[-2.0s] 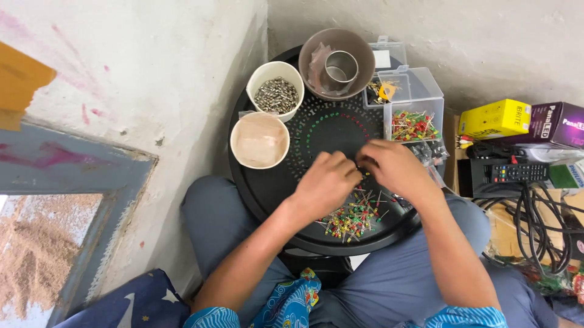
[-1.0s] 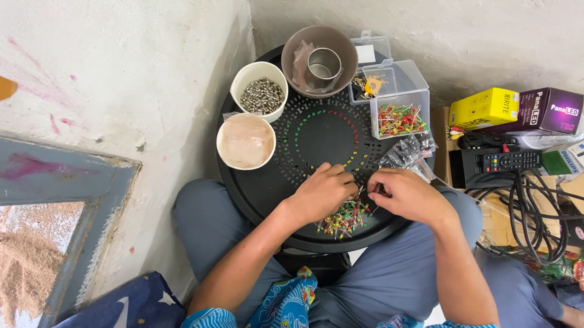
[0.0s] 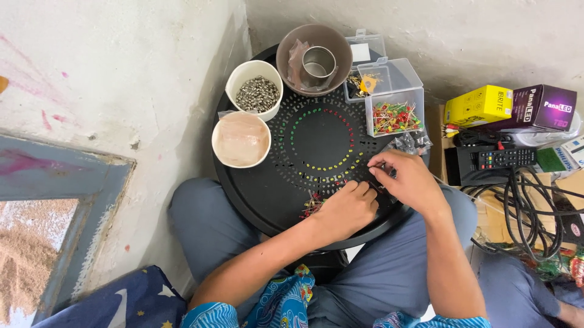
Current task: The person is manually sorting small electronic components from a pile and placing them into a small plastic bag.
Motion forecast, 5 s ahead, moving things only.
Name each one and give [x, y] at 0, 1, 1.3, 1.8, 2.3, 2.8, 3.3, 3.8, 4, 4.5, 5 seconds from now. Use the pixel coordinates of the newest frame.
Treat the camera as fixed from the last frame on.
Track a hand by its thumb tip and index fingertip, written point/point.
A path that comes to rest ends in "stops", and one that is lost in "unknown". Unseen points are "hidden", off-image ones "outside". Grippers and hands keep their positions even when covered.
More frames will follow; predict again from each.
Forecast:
left hand: [366, 209]/[362, 211] [352, 185]/[355, 189] [285, 118]/[285, 120] [277, 114]/[274, 117] [275, 115]/[273, 116] [276, 117]/[278, 118] [280, 118]/[279, 106] [241, 101]/[244, 85] [243, 103]/[246, 87] [246, 104]/[247, 90] [251, 103]/[253, 93]
right hand: [375, 170]/[370, 165] [361, 147]/[357, 142] [308, 123]/[304, 119] [294, 115]/[291, 115] [298, 119]/[295, 120] [286, 121]/[277, 111] [295, 113]/[289, 106] [287, 99]/[285, 96] [267, 79]/[269, 82] [266, 73]/[266, 75] [299, 113]/[298, 113]

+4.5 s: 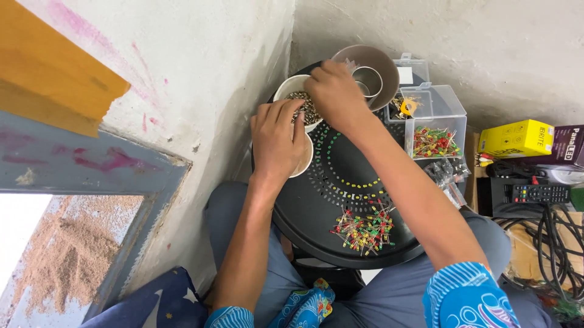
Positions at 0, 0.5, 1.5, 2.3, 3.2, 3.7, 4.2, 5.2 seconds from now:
green LED: hidden hidden hidden hidden [402, 233] [406, 234] [410, 206] hidden
left hand: [299, 116]/[302, 103] [305, 116]/[307, 106] [373, 209]/[374, 207] [383, 245]/[375, 245] [395, 242]/[404, 216] [404, 238]/[406, 232] [380, 190]/[394, 187] [332, 141]/[339, 137]
right hand: [313, 86]/[313, 89] [341, 128]/[339, 128] [390, 170]/[386, 166] [397, 243]/[404, 242] [416, 240]/[420, 240] [420, 240]/[422, 239] [418, 213]/[419, 208] [347, 127]/[343, 126]

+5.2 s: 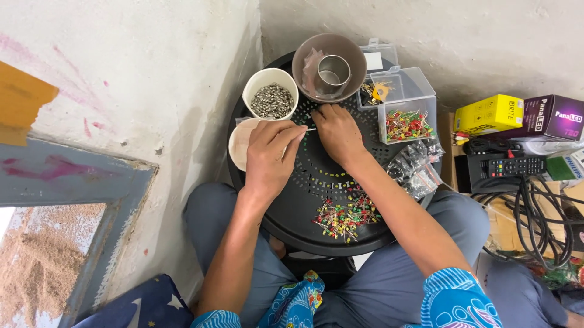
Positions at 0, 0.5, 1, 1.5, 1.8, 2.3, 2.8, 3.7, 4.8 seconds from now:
left hand: [299, 131]/[305, 126] [304, 136]/[311, 131] [312, 143]/[314, 129] [310, 140]/[311, 128] [309, 139]/[311, 129] [310, 140]/[311, 130] [341, 179]/[345, 179] [355, 197]/[349, 199] [362, 196]/[356, 198]
right hand: [321, 117]/[317, 116] [319, 143]/[315, 138] [319, 137]/[316, 128] [325, 113]/[323, 114] [326, 111]/[324, 114] [329, 114]/[320, 109] [360, 170]/[360, 170] [396, 216]/[399, 215] [336, 111]/[334, 111]

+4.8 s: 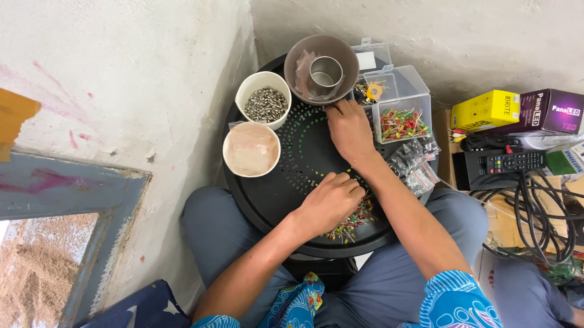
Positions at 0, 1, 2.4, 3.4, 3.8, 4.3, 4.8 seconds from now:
green LED: hidden [343, 170] [329, 130] [330, 110] hidden hidden hidden
left hand: [359, 197]/[353, 198] [334, 170]/[337, 171] [342, 164]/[340, 163] [345, 167]/[342, 167] [343, 167]/[341, 169] [338, 179]/[344, 176] [323, 159]/[330, 159]
right hand: [331, 112]/[330, 112] [346, 170]/[342, 168] [330, 137]/[331, 132] [334, 110]/[334, 112] [328, 108]/[330, 108] [348, 120]/[347, 116] [375, 124]/[375, 122]

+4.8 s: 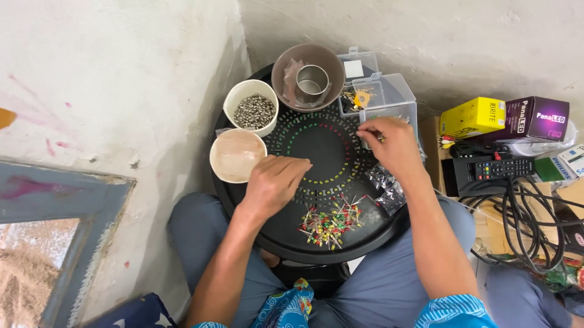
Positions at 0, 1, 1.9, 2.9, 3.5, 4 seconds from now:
small steel cup: [312, 80] [312, 80] [321, 69] [327, 74] [316, 82] [316, 82]
small clear plastic bag: hidden hidden [299, 74] [285, 60] [298, 119] [309, 132]
left hand: [305, 166]/[312, 166] [259, 141]/[260, 131] [288, 75]/[295, 68] [266, 53]/[268, 49] [274, 112]/[279, 104] [286, 120]/[293, 118]
right hand: [359, 132]/[359, 129] [335, 123]/[332, 117] [314, 83]/[320, 52] [322, 91]/[328, 67] [330, 105]/[314, 102] [326, 138]/[325, 133]

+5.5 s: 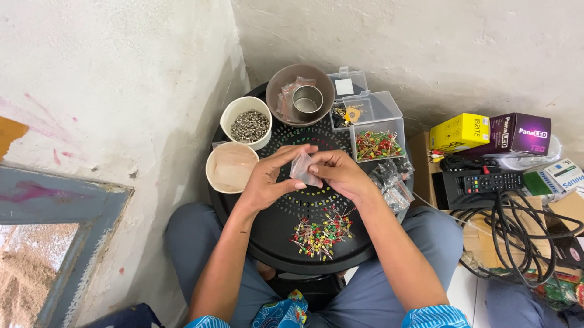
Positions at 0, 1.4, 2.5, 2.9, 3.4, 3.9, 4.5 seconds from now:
small clear plastic bag: [306, 169] [299, 188] [293, 169] [294, 169] [293, 168] [290, 163] [291, 160]
left hand: [308, 181]/[309, 146] [311, 198]/[312, 182] [302, 173]/[292, 154] [306, 175]/[296, 153] [307, 178]/[299, 154] [297, 163]/[291, 150] [294, 160]/[291, 145]
right hand: [308, 170]/[305, 170] [308, 196]/[303, 193] [306, 176]/[303, 174] [309, 169]/[307, 166] [300, 173]/[298, 169] [302, 190]/[304, 184] [307, 180]/[308, 179]

